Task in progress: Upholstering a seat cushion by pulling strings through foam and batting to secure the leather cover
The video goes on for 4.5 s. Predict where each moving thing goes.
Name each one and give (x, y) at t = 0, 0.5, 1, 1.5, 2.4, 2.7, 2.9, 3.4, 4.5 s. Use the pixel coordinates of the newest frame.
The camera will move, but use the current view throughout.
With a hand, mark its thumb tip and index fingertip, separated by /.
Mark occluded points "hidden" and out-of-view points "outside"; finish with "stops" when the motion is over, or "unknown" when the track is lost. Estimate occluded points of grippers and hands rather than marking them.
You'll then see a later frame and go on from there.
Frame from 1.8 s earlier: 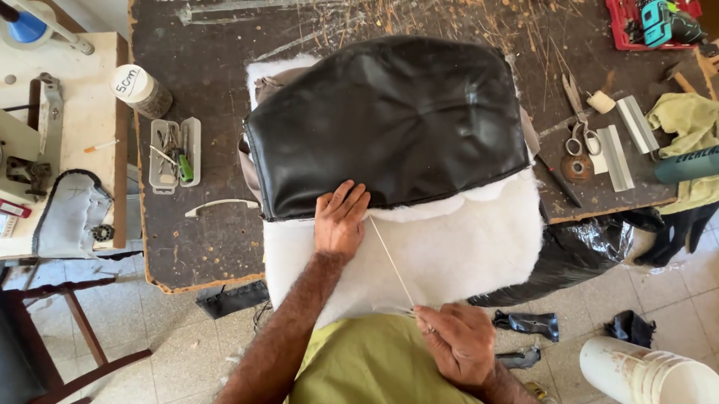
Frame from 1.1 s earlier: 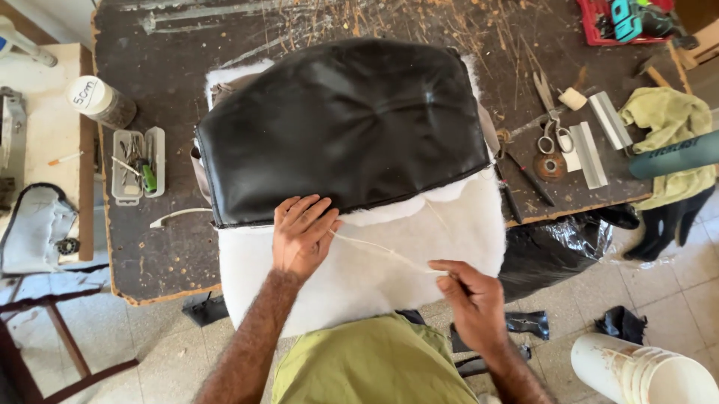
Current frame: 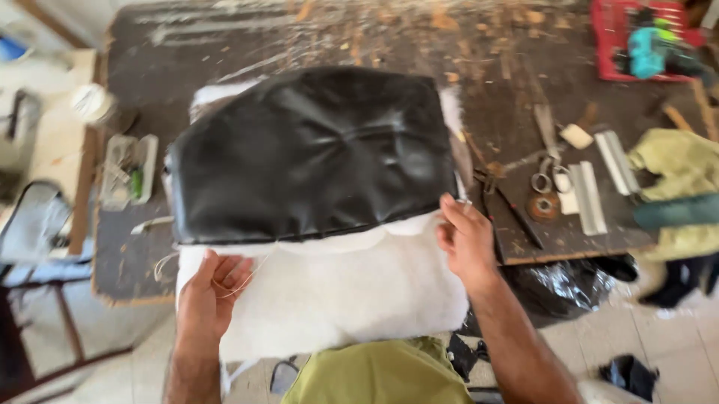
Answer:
black leather seat cover: (317, 157) (304, 119) (411, 20) (696, 7) (579, 125) stops
yellow speckled foam cushion: hidden hidden (474, 186) (474, 186) (474, 186) (445, 198) (435, 199) stops
white tufting string: (242, 281) (221, 218) (178, 89) outside (478, 151) (478, 151) (458, 152) (451, 148) (457, 155)
left hand: (211, 252)/(231, 258) (157, 156)/(158, 172) (91, 7)/(164, 34) outside (468, 161)/(459, 135) (458, 142)/(415, 110) (450, 143)/(410, 112) stops
right hand: (444, 201)/(445, 207) (452, 119)/(460, 127) outside outside (520, 178)/(511, 176) (450, 153)/(442, 133) (434, 159)/(430, 141) (426, 149)/(424, 148) (430, 154)/(424, 148)

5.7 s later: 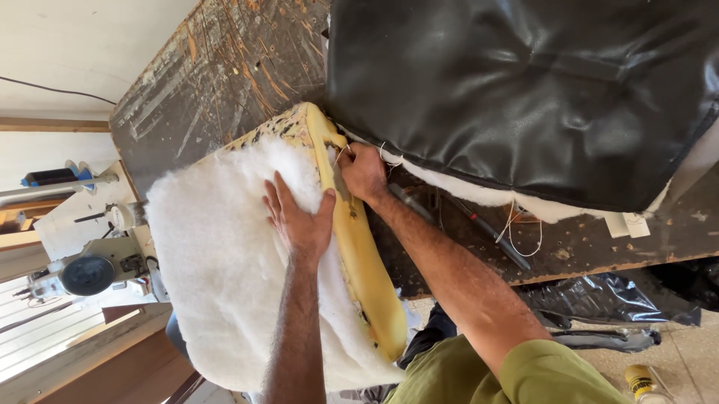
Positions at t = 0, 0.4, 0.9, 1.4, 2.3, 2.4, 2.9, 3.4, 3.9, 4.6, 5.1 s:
white tufting string: (365, 150) (369, 149) (366, 146) (386, 157) (388, 156) (396, 178) stops
left hand: (334, 194)/(276, 174) (333, 193)/(274, 173) (334, 193)/(274, 173) (336, 193)/(277, 174) (338, 193)/(277, 174) (339, 193)/(278, 174) (343, 202)/(278, 175) (341, 207)/(279, 175) (343, 208)/(280, 175) stops
right hand: (340, 154)/(339, 157) (339, 150)/(337, 148) (335, 146)/(336, 146) (354, 147)/(345, 152) (346, 154)/(341, 157) (365, 160)/(360, 163) (364, 213)/(374, 200) (361, 216)/(353, 215) (360, 227)/(346, 224) (357, 216)/(358, 198) (366, 232)/(362, 221)

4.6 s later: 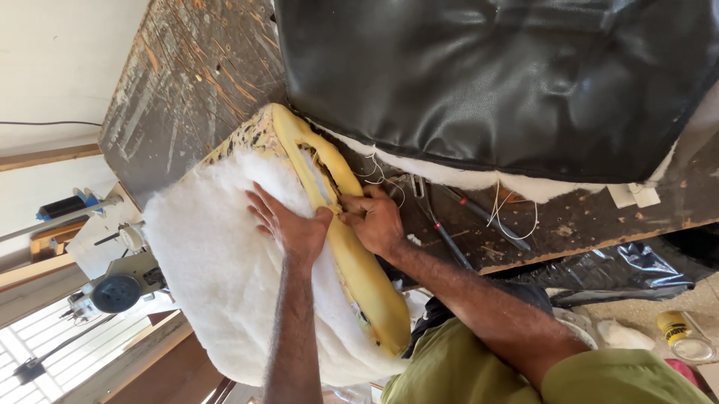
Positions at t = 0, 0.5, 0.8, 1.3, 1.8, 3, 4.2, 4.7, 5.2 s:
yellow speckled foam cushion: (343, 241) (342, 239) (344, 240) (347, 240) (362, 267) (362, 256) (361, 256) (359, 253) (355, 246)
left hand: (325, 215)/(253, 186) (326, 214)/(254, 186) (328, 215)/(255, 186) (328, 213)/(254, 185) (355, 244)/(344, 228) (356, 252)/(350, 234) (353, 251)/(348, 238) (351, 252)/(346, 240) (355, 248)/(350, 234)
right hand: (342, 214)/(341, 194) (354, 229)/(349, 217) (359, 237)/(354, 230) (357, 221)/(353, 220) (356, 235)/(349, 211) (307, 164)/(300, 159) (301, 158)/(299, 152) (311, 152)/(306, 155) (347, 188)/(349, 194)

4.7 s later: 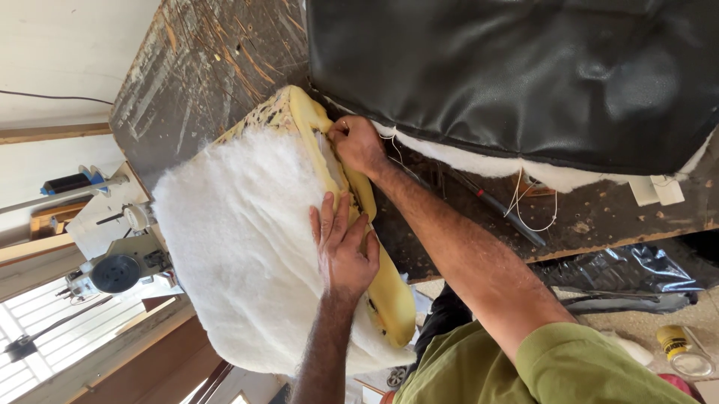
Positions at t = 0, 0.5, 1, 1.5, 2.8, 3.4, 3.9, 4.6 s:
white batting sheet: (261, 252) (261, 252) (261, 252) (261, 252) (263, 279) (193, 336) (202, 343) (263, 291)
yellow speckled foam cushion: (373, 236) (370, 228) (353, 215) (372, 217) (330, 271) stops
left hand: (371, 228)/(367, 215) (375, 225)/(371, 210) (362, 254)/(357, 239) (354, 337)/(329, 307) (192, 399)/(200, 380) outside outside (192, 389)/(209, 368)
right hand: (332, 130)/(327, 133) (370, 165)/(370, 172) (410, 293)/(409, 269) (408, 308)/(408, 292) (369, 385)/(385, 367) outside outside (405, 360)/(412, 367)

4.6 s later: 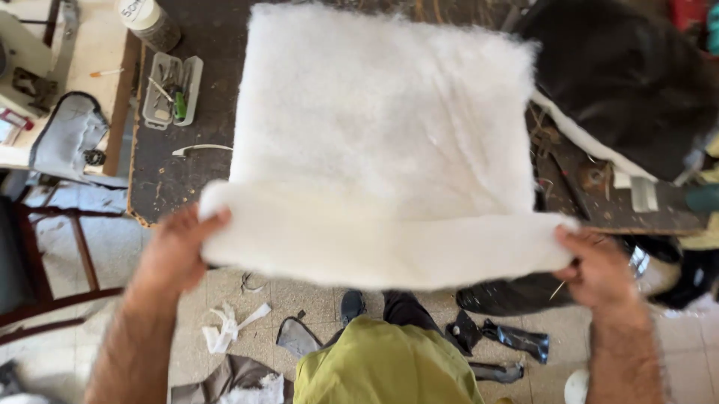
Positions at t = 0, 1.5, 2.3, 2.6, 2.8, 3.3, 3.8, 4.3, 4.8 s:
white batting sheet: (384, 151) (401, 36) (401, 36) (401, 36) (401, 36) (401, 36) (401, 36) (401, 36) (417, 53)
yellow speckled foam cushion: (379, 200) (379, 200) (381, 189) (377, 190) (378, 190) (379, 186) (376, 186) (231, 185) (231, 185)
long metal upholstery needle: (559, 288) hidden hidden hidden hidden hidden hidden hidden (583, 41)
left hand: (227, 214)/(234, 213) (360, 175)/(354, 167) (381, 172)/(349, 182) (383, 170)/(346, 176) (382, 173)/(348, 182) (388, 171)/(347, 180) (387, 172)/(349, 176) (371, 167)/(356, 155) (304, 10)/(287, 10)
right hand: (558, 232)/(558, 243) (394, 182)/(410, 162) (387, 181)/(412, 173) (390, 183)/(414, 177) (389, 183)/(414, 173) (386, 177)/(411, 170) (390, 187)/(413, 176) (473, 161)/(474, 148) (548, 49)/(555, 50)

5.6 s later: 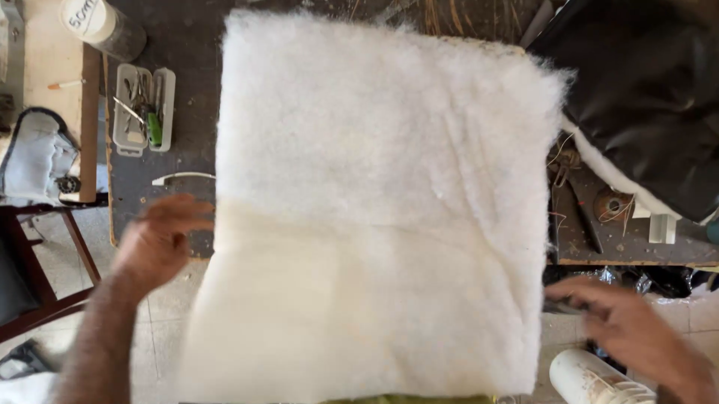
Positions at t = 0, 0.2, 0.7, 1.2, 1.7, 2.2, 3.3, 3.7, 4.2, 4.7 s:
white batting sheet: (376, 213) (376, 213) (376, 213) (376, 213) (376, 213) (376, 213) (376, 213) (376, 213) (353, 185) (349, 159)
yellow speckled foam cushion: (489, 47) (489, 47) (489, 47) (489, 47) (489, 47) (489, 47) (489, 47) (489, 47) (502, 52) (520, 158)
long metal upholstery needle: (508, 155) (484, 168) (430, 196) (432, 180) (431, 192) hidden hidden hidden hidden (669, 235)
left hand: (179, 238)/(216, 227) (244, 214)/(260, 205) (437, 236)/(424, 170) (433, 232)/(417, 168) (434, 235)/(417, 167) (431, 231)/(419, 169) (361, 235)/(337, 173) (370, 291)/(357, 222) (335, 305)/(357, 286) (347, 273)/(353, 255)
right hand: (582, 328)/(546, 294) (542, 260)/(516, 235) (447, 207)/(446, 212) (438, 192)/(440, 194) (437, 183)/(440, 192) (410, 191)/(412, 190) (343, 200)/(342, 204) (400, 357)/(408, 361) (416, 334)/(407, 327) (646, 234)/(629, 251)

